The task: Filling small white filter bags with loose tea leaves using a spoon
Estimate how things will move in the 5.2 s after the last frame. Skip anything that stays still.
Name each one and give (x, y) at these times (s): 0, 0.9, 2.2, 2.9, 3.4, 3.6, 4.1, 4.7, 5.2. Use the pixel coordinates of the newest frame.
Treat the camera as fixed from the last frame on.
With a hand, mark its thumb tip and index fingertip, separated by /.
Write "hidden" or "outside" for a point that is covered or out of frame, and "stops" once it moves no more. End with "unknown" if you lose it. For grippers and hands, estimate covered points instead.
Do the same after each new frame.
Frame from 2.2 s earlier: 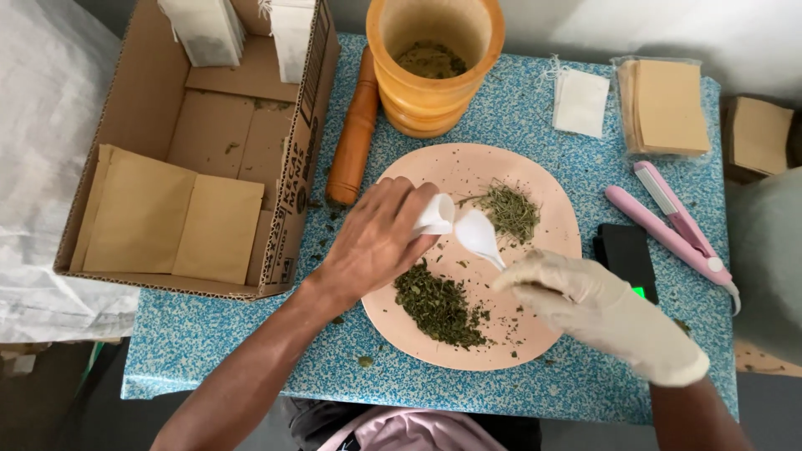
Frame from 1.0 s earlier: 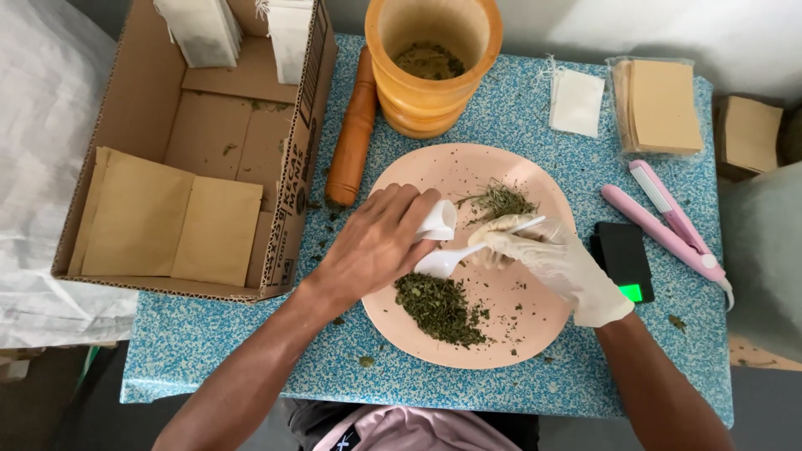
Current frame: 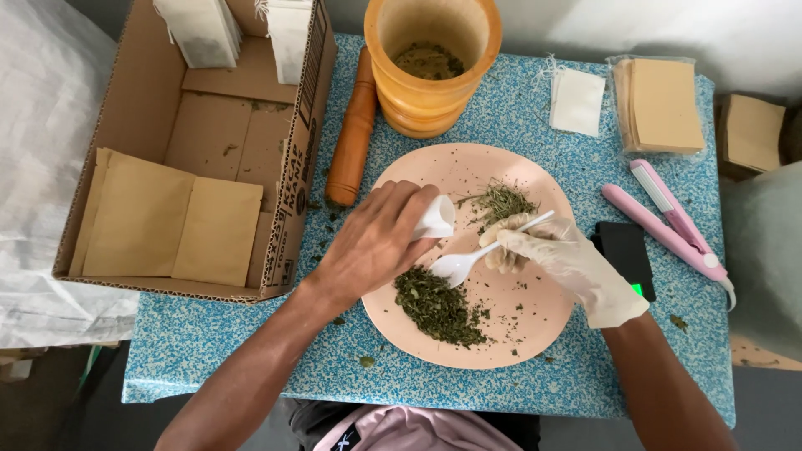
white plastic spoon: (477, 256) (502, 247) (478, 260) (475, 259) (476, 259) (495, 256) (527, 219) (493, 246) (533, 236)
white drawstring filter bag: (435, 219) (435, 219) (439, 222) (440, 224) (439, 220) (438, 220) (443, 238) (447, 239) (438, 220)
left hand: (437, 233)/(441, 193) (431, 234)/(440, 196) (435, 234)/(447, 196) (438, 238)/(447, 198) (433, 230)/(446, 195) (434, 231)/(447, 194) (452, 266)/(449, 207) (458, 265)/(452, 208) (445, 236)/(437, 196)
right hand: (498, 235)/(483, 236) (524, 229)/(511, 229) (504, 239)/(491, 239) (497, 241)/(488, 235) (499, 241)/(487, 241) (521, 235)/(503, 237) (567, 196)/(540, 203) (505, 264)/(500, 238) (562, 230)/(536, 236)

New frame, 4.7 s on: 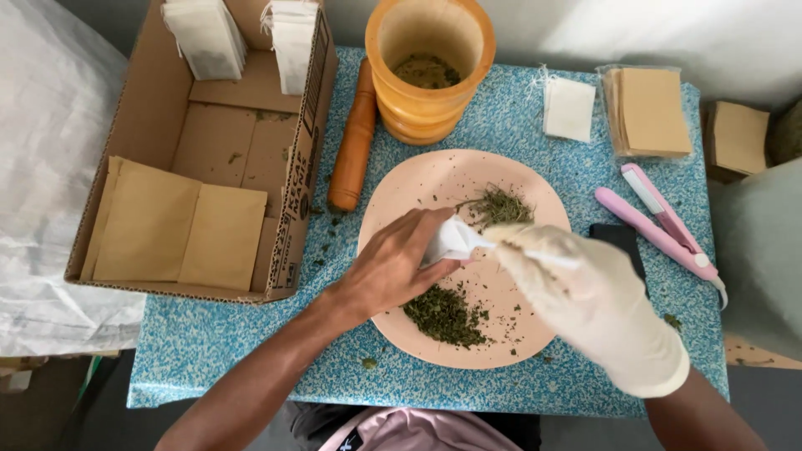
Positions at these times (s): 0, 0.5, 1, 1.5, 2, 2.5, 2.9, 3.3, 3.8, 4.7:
white plastic spoon: (491, 246) (530, 237) (490, 278) (487, 279) (494, 268) (535, 238) (522, 216) (501, 251) (476, 268) (479, 291)
white drawstring filter bag: (447, 242) (438, 223) (440, 227) (440, 227) (440, 226) (442, 239) (442, 243) (441, 240) (433, 224) (447, 242)
left hand: (458, 266)/(452, 211) (446, 239)/(437, 200) (445, 242)/(446, 205) (445, 239)/(446, 202) (445, 238)/(447, 201) (441, 255)/(448, 208) (447, 261)/(449, 211) (447, 253)/(448, 209) (438, 234)/(434, 198) (456, 268)/(455, 213)
right hand: (504, 263)/(498, 238) (557, 230)/(533, 237) (511, 260)/(499, 267) (503, 255)/(492, 261) (516, 244)/(504, 252) (580, 217)/(564, 215) (567, 194)/(540, 204) (539, 293)/(571, 320) (501, 313)/(493, 298) (452, 253)/(453, 218)

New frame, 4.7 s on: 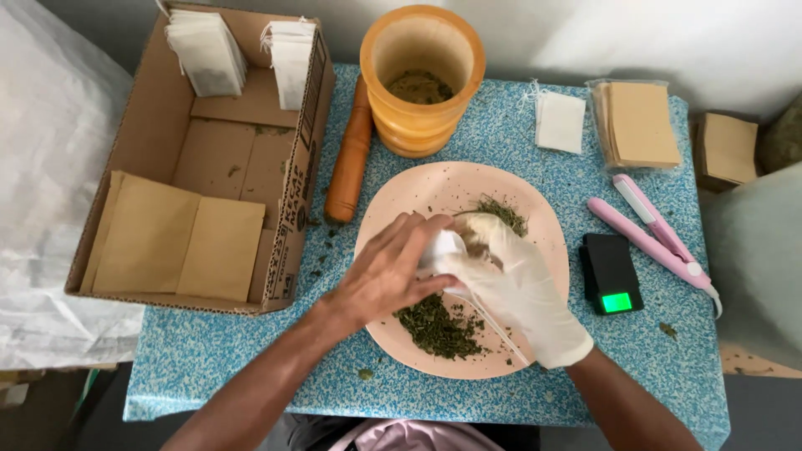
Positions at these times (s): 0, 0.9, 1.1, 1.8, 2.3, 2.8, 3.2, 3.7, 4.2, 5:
white drawstring filter bag: (442, 252) (459, 230) (462, 234) (457, 222) (461, 228) (450, 236) (444, 229) (446, 234) (458, 235) (462, 240)
left hand: (452, 277)/(450, 223) (439, 237)/(439, 225) (440, 240)/(441, 232) (441, 234)/(438, 229) (451, 259)/(455, 231) (445, 244)/(448, 237) (441, 235)/(450, 226) (442, 249)/(444, 233) (441, 234)/(443, 233) (445, 245)/(439, 256)
right hand: (448, 263)/(448, 228) (463, 236)/(467, 223) (452, 249)/(462, 229) (463, 246)/(469, 225) (445, 261)/(456, 235) (442, 257)/(451, 233) (445, 263)/(453, 250) (440, 258)/(448, 242) (450, 249)/(457, 230) (439, 252)/(454, 232)

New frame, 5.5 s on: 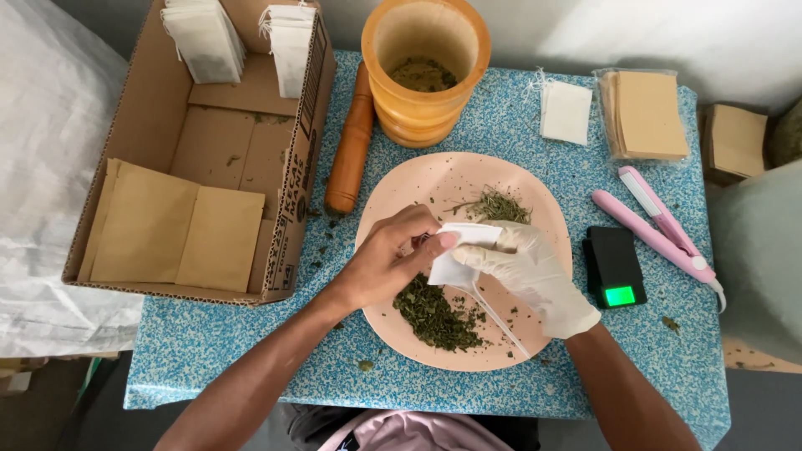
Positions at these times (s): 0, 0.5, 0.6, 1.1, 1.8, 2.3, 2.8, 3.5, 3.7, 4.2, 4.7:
white drawstring filter bag: (462, 246) (456, 242) (453, 245) (447, 238) (467, 216) (461, 219) (455, 218) (452, 211) (454, 209) (458, 212) (458, 222)
left hand: (450, 240)/(442, 255) (450, 242)/(448, 244) (447, 245)/(445, 244) (447, 240)/(449, 239) (446, 234)/(448, 221) (446, 236)/(445, 231) (443, 231)/(442, 236) (458, 246)/(452, 246) (450, 236)/(446, 237) (455, 233)/(454, 231) (453, 247)/(457, 236)
right hand: (441, 251)/(451, 230) (475, 233)/(471, 212) (468, 236)/(478, 218) (468, 240)/(475, 214) (436, 243)/(451, 216) (436, 245)/(448, 226) (459, 238)/(472, 227) (464, 226)/(465, 217) (470, 235)/(469, 212) (472, 209)/(471, 191) (466, 233)/(484, 201)

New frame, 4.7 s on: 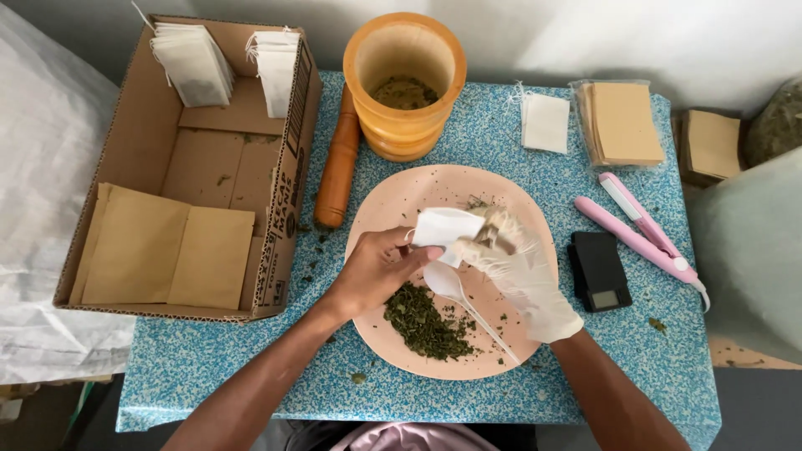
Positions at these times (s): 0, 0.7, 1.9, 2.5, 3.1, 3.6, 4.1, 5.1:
white drawstring filter bag: (445, 233) (454, 244) (447, 267) (455, 257) (454, 267) (454, 252) (451, 276) (430, 205)
left hand: (440, 257)/(443, 246) (441, 260)/(439, 249) (443, 262)/(444, 253) (434, 247)/(443, 239) (433, 251)/(447, 246) (425, 254)/(440, 252) (446, 269)/(448, 219) (408, 219)/(404, 215)
right hand: (453, 243)/(470, 211) (469, 233)/(476, 220) (449, 249)/(455, 237) (460, 252)/(463, 235) (457, 256)/(460, 239) (457, 233)/(461, 218) (456, 255)/(465, 237) (450, 209)/(462, 187)

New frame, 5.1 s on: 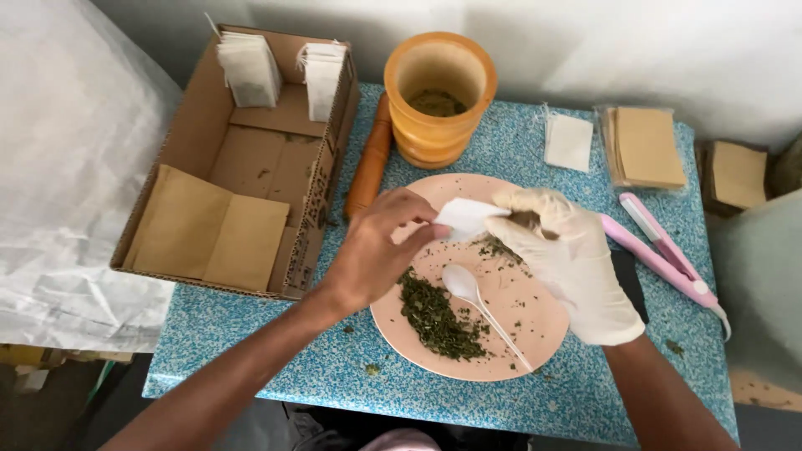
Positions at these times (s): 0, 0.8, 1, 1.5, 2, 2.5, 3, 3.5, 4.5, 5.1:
white drawstring filter bag: (466, 219) (250, 88) (254, 90) (258, 77) (265, 77) stops
white drawstring filter bag: (568, 142) (568, 142) (568, 142) (568, 142) (568, 142) (568, 142) (568, 142) (568, 142) (568, 142) (596, 136)
left hand: (444, 230)/(442, 226) (214, 111)/(192, 36) (239, 101)/(219, 29) (214, 70)/(226, 24) (220, 72)/(228, 38) (229, 79)/(231, 28) (244, 97)/(248, 33) (383, 149)/(376, 154) (551, 155)/(574, 132) (562, 161)/(581, 149)
right hand: (485, 224)/(498, 205) (258, 86)/(251, 74) (269, 83)/(263, 73) (277, 79)/(270, 54) (307, 114)/(300, 109) (299, 109)/(295, 103) (314, 116)/(300, 109) (421, 186)/(427, 176) (575, 174)/(577, 175) (603, 160)/(600, 153)

